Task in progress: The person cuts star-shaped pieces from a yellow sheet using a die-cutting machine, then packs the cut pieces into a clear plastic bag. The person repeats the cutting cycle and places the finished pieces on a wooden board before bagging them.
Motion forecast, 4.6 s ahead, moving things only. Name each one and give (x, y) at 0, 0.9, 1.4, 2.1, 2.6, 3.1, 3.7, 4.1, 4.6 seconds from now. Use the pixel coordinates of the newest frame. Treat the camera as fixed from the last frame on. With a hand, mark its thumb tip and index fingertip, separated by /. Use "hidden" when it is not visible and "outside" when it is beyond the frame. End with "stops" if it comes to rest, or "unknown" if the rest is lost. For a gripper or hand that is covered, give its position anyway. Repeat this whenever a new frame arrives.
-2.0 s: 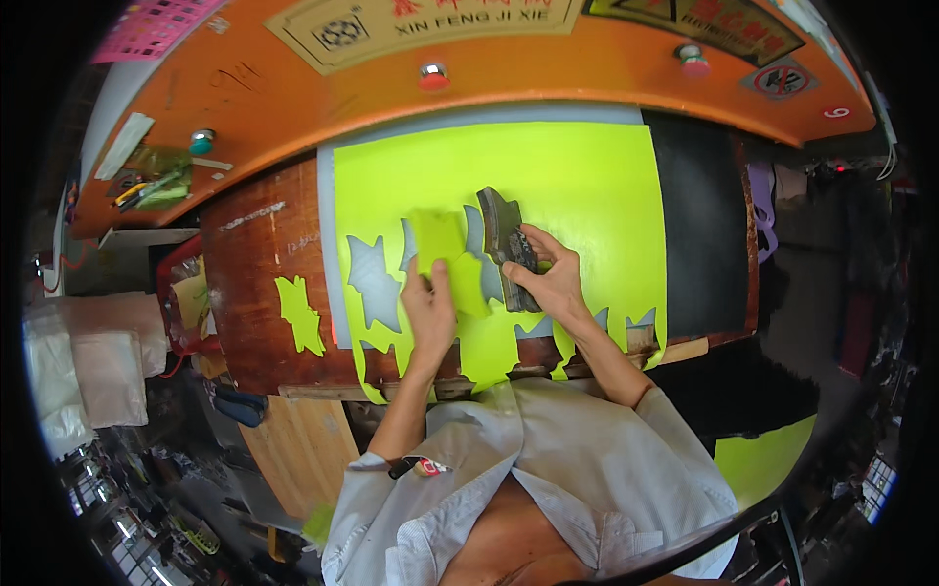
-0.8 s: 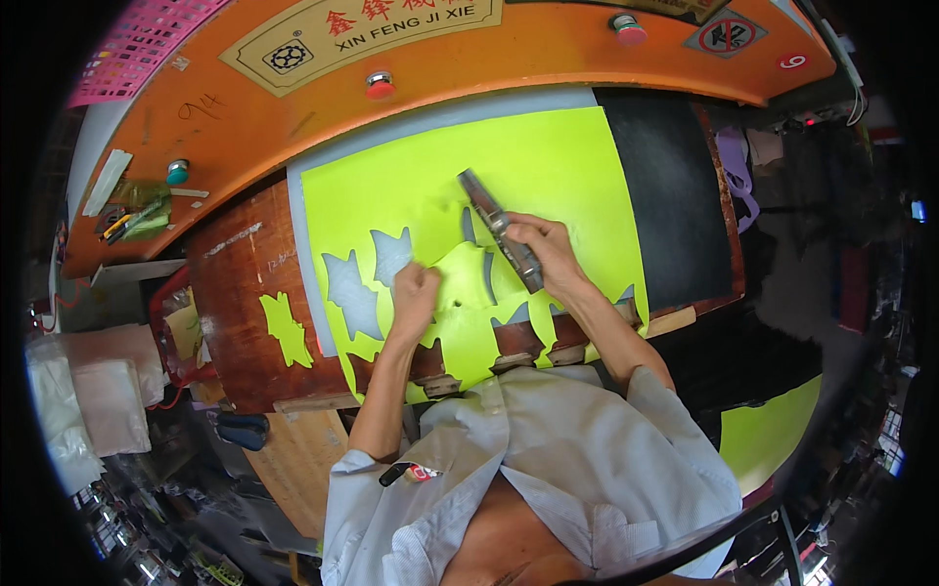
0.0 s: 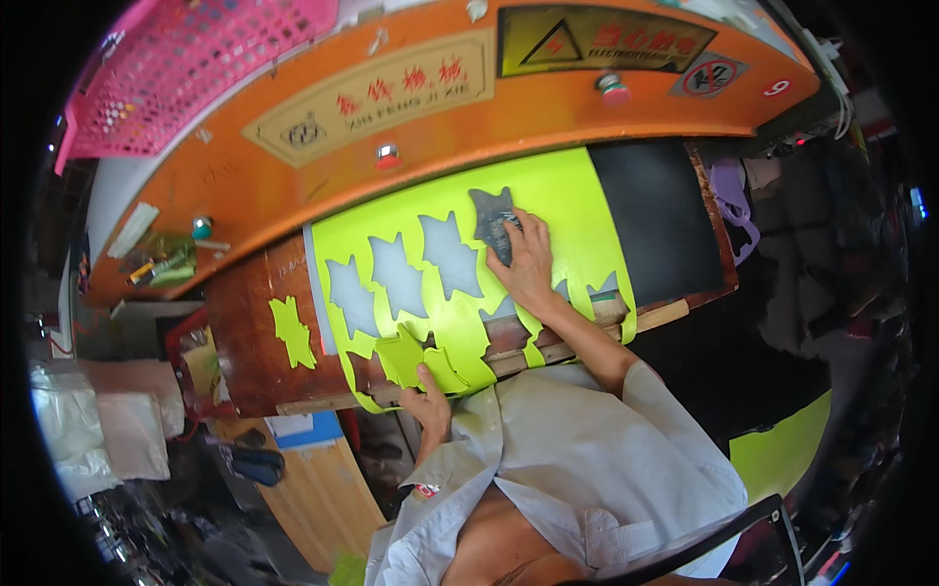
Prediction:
dark metal star-shaped cutting die: (494, 223) hidden hidden (522, 366) (526, 385) (555, 359) (567, 357) hidden hidden
yellow sheet with star cutouts: (467, 271) (494, 331) (483, 325) (479, 386) (479, 386) (479, 386) (479, 386) (488, 403) (535, 431)
bunch of yellow star pieces: (415, 360) (400, 330) (400, 323) (471, 396) (503, 383) (476, 399) (426, 465) (426, 433) (435, 442)
wooden sliding table with white cutting board: (467, 271) (501, 305) (482, 303) (478, 374) (478, 374) (478, 374) (478, 374) (486, 362) (526, 377)
left hand: (419, 368)/(421, 366) (414, 341)/(408, 340) (421, 339)/(413, 336) (474, 399)/(472, 392) (513, 393)/(512, 383) (488, 402)/(486, 402) (436, 465)/(431, 457) (431, 439)/(424, 431) (449, 451)/(436, 443)
right hand: (493, 254)/(507, 228) (585, 349)/(601, 338) (573, 331)/(588, 322) (516, 378)/(532, 342) (529, 390)/(531, 360) (550, 370)/(570, 345) (558, 367)/(578, 349) (621, 409)/(631, 406) (608, 437)/(622, 424)

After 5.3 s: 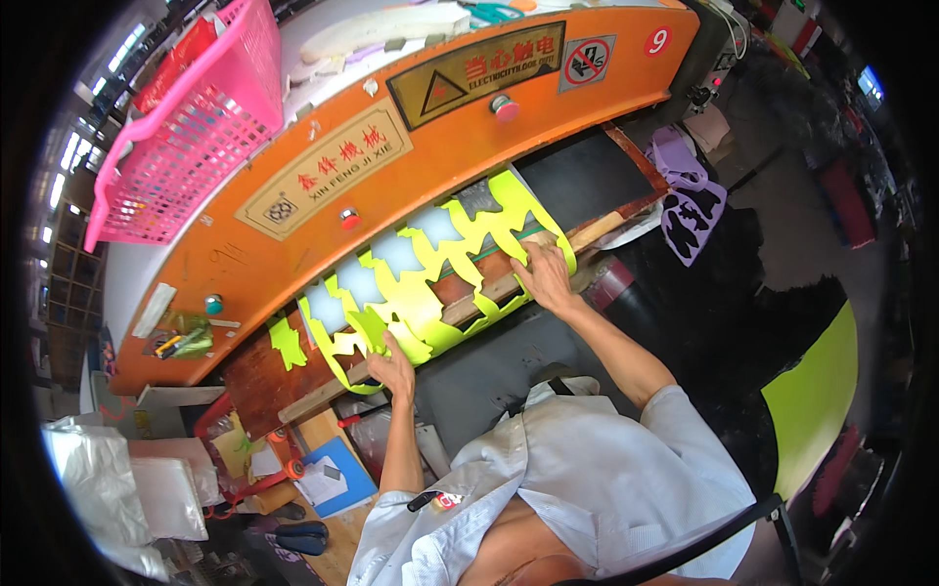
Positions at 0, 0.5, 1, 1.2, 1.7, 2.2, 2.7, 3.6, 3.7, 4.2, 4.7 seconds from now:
dark metal star-shaped cutting die: (478, 198) (503, 260) (523, 274) (520, 269) (533, 251) (366, 299) (338, 338) hidden hidden hidden (363, 358)
yellow sheet with star cutouts: (434, 275) (448, 331) (448, 331) (448, 331) (448, 331) (448, 331) (448, 331) (470, 331) (465, 334) (475, 360) (482, 370)
bunch of yellow star pieces: (374, 328) (450, 352) (512, 311) (499, 301) (501, 310) (484, 360) (514, 352) (400, 388) (401, 376) (431, 374) (476, 395)
wooden sliding table with white cutting board: (443, 271) (452, 326) (452, 326) (452, 326) (452, 326) (452, 326) (452, 326) (472, 316) (463, 317) (456, 356) (446, 382)
left hand: (386, 333)/(385, 340) (447, 340)/(451, 352) (518, 282)/(517, 283) (509, 279)/(512, 280) (463, 312)/(473, 301) (446, 355)/(431, 353) (456, 358)/(442, 353) (407, 387)/(393, 380) (407, 384)/(396, 379) (420, 384)/(401, 392) (450, 430)/(434, 430)
right hand: (515, 263)/(524, 247) (507, 281)/(515, 248) (529, 286)/(533, 269) (523, 276)/(526, 262) (536, 252)/(531, 250) (398, 310)/(376, 286) (371, 347)/(348, 333) (538, 133)/(544, 136) (554, 200)/(558, 196) (548, 327)/(547, 307) (574, 361)/(573, 347)

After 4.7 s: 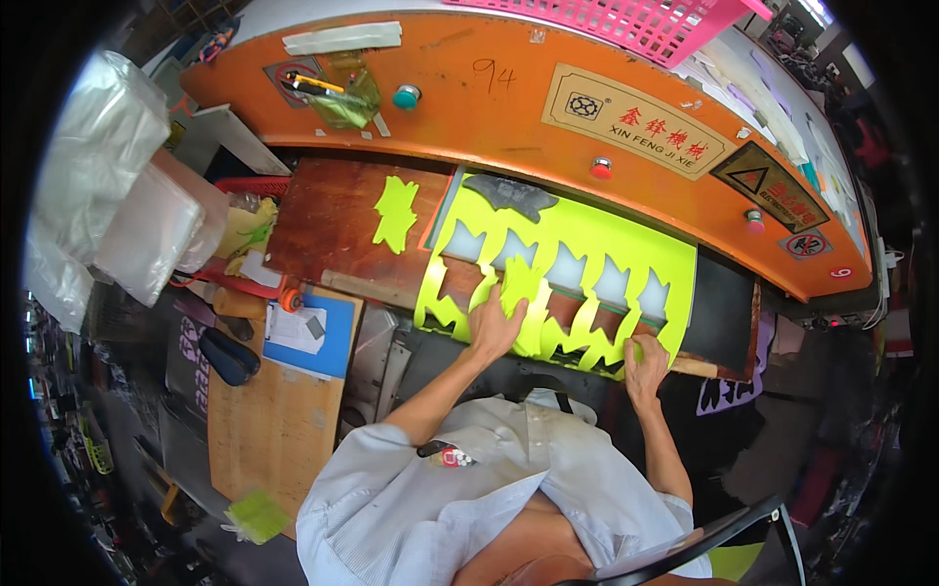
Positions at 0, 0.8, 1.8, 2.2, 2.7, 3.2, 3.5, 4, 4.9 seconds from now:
dark metal star-shaped cutting die: (511, 195) (472, 294) (583, 289) (565, 293) (564, 261) hidden hidden hidden (575, 342)
yellow sheet with star cutouts: (558, 278) (534, 357) (534, 357) (534, 357) (542, 349) (551, 317) (558, 316) (557, 321) (554, 402)
bunch of yellow star pieces: (518, 286) (372, 278) (338, 310) stops
bunch of yellow star pieces: hidden hidden (444, 286) (468, 348) (485, 325) (500, 257) (497, 260) (501, 263) (454, 409)
wooden sliding table with white cutting board: (536, 264) (540, 289) (540, 289) (540, 289) (556, 297) (566, 283) (577, 290) (570, 301) (545, 365)
left hand: (523, 301)/(504, 289) (395, 303)/(377, 287) (440, 285)/(436, 280) (471, 352)/(466, 349) (491, 339)/(484, 342) (508, 273)/(498, 274) (503, 273)/(494, 275) (508, 280)/(495, 283) (455, 417)/(452, 415)
right hand: (630, 338)/(638, 330) (492, 317)/(490, 275) (590, 309)/(598, 266) (587, 320)/(583, 280) (586, 290)/(588, 264) (735, 234)/(735, 241) (717, 313)/(718, 321) (699, 339)/(696, 348) (575, 336)/(565, 332)

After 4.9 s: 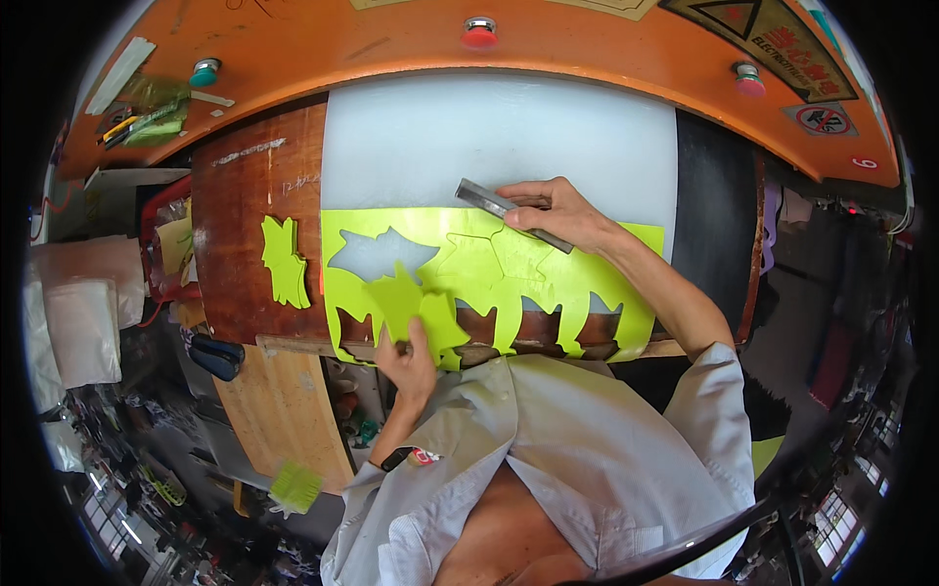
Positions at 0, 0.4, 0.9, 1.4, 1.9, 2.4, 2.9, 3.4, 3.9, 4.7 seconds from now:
dark metal star-shaped cutting die: (511, 214) (589, 222) (596, 252) (596, 217) (592, 232) (588, 248) (584, 264) (546, 360) (571, 358) (620, 344)
yellow sheet with star cutouts: (491, 281) (491, 281) (491, 281) (491, 281) (489, 287) (489, 290) (481, 282) (467, 359) stops
bunch of yellow star pieces: (412, 309) (457, 252) (451, 241) (417, 290) (414, 258) (411, 261) (418, 287) (418, 390) (456, 334) (461, 328)
wooden sliding table with white cutting board: (481, 220) (481, 220) (481, 220) (481, 220) (490, 216) (496, 214) (486, 218) (469, 260) stops
left hand: (415, 317)/(413, 313) (454, 258)/(453, 248) (442, 251)/(441, 247) (423, 304)/(419, 290) (417, 268)/(408, 258) (417, 270)/(413, 257) (422, 298)/(419, 285) (420, 394)/(417, 383) (458, 340)/(457, 341) (462, 334)/(462, 326)
right hand: (505, 220)/(500, 199) (584, 251)/(596, 199) (586, 275)/(597, 233) (566, 249)/(579, 220) (703, 365)/(700, 362) (556, 295)/(571, 284) (549, 317)/(562, 306) (537, 359)/(545, 337) (563, 360)/(565, 321) (532, 367)/(542, 345)

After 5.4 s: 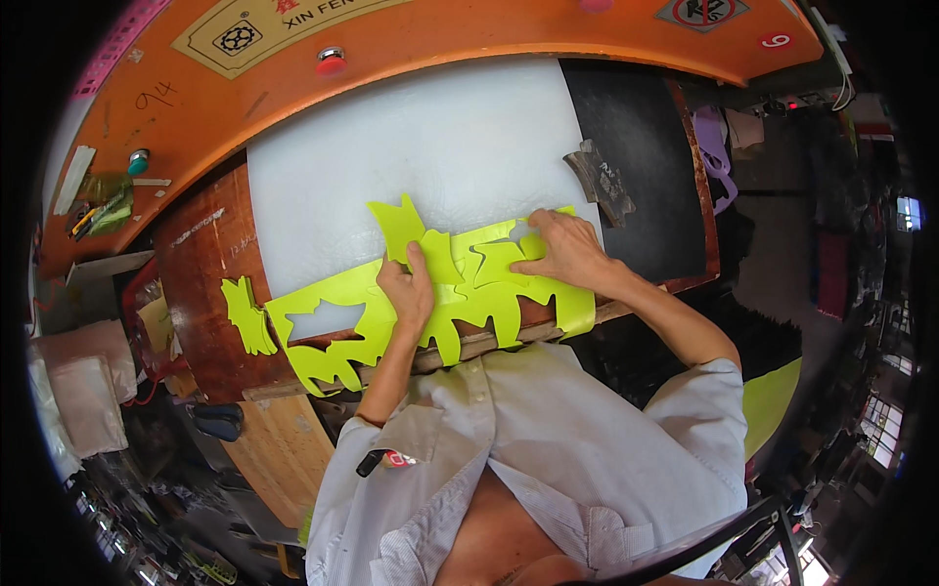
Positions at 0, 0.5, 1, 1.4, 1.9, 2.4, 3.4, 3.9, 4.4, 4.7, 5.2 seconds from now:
yellow sheet with star cutouts: (440, 297) (440, 297) (440, 297) (440, 297) (440, 297) (420, 312) (409, 324) (407, 323) (423, 336) (420, 332) (412, 332)
bunch of yellow star pieces: (412, 240) (410, 239) (397, 234) (321, 264) (327, 260) (330, 258) (333, 264) (333, 265) (344, 341) (347, 338) (340, 328)
left hand: (412, 244)/(412, 242) (412, 244)/(413, 242) (411, 246)/(414, 248) (324, 260)/(331, 261) (330, 256)/(336, 263) (338, 258)/(344, 260) (345, 262)/(344, 259) (351, 264)/(350, 259) (349, 343)/(347, 340) (350, 334)/(346, 334) (354, 327)/(338, 325)
right hand: (522, 269)/(537, 230) (507, 268)/(518, 253) (407, 211)/(412, 214) (434, 334)/(408, 291) (427, 304)/(406, 290) (414, 315)/(415, 304) (421, 327)/(417, 316) (399, 343)/(405, 329) (414, 363)/(424, 356) (422, 375)/(419, 352) (414, 365)/(422, 354)

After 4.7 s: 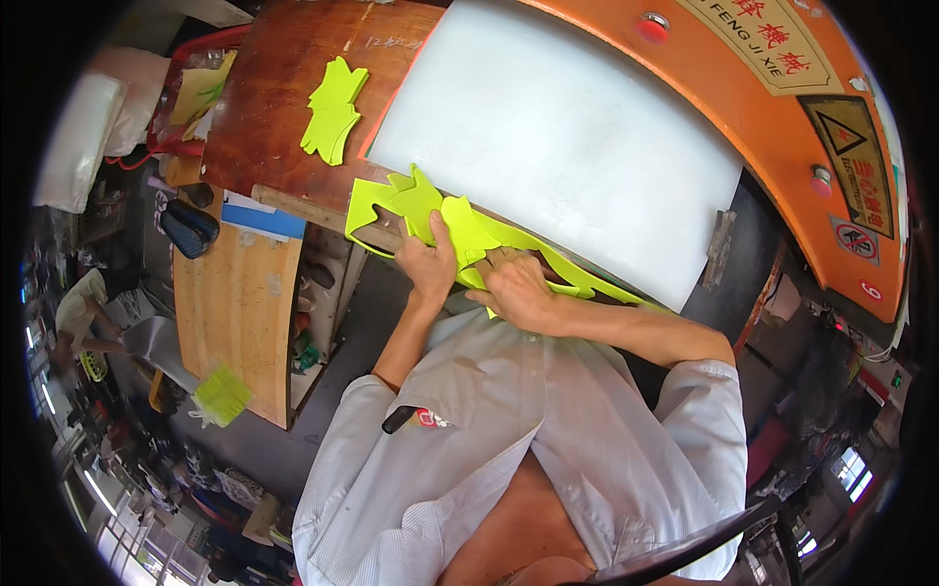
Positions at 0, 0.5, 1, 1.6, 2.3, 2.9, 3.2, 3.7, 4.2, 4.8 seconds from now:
yellow sheet with star cutouts: (491, 256) (479, 251) (494, 253) (494, 253) (456, 254) (467, 287) (468, 295) (473, 289) (502, 309) (454, 368)
bunch of yellow star pieces: (437, 214) (440, 201) (444, 208) (448, 225) (444, 221) (334, 100) (340, 97) (350, 108) (354, 142) hidden
left hand: (436, 213)/(427, 210) (447, 210)/(430, 196) (442, 205)/(428, 195) (423, 228)/(434, 224) (445, 227)/(443, 219) (341, 107)/(302, 81) (364, 94)/(323, 73) (357, 130)/(319, 89) (391, 290)/(416, 270) (459, 320)/(464, 327)
right hand: (475, 298)/(488, 274) (468, 283)/(483, 278) (658, 231)/(670, 246) (415, 187)/(442, 173) (516, 288)/(521, 277) (520, 291)/(517, 276) (521, 295)/(517, 278) (511, 291)/(507, 273) (498, 356)/(506, 351) (424, 430)/(433, 424)

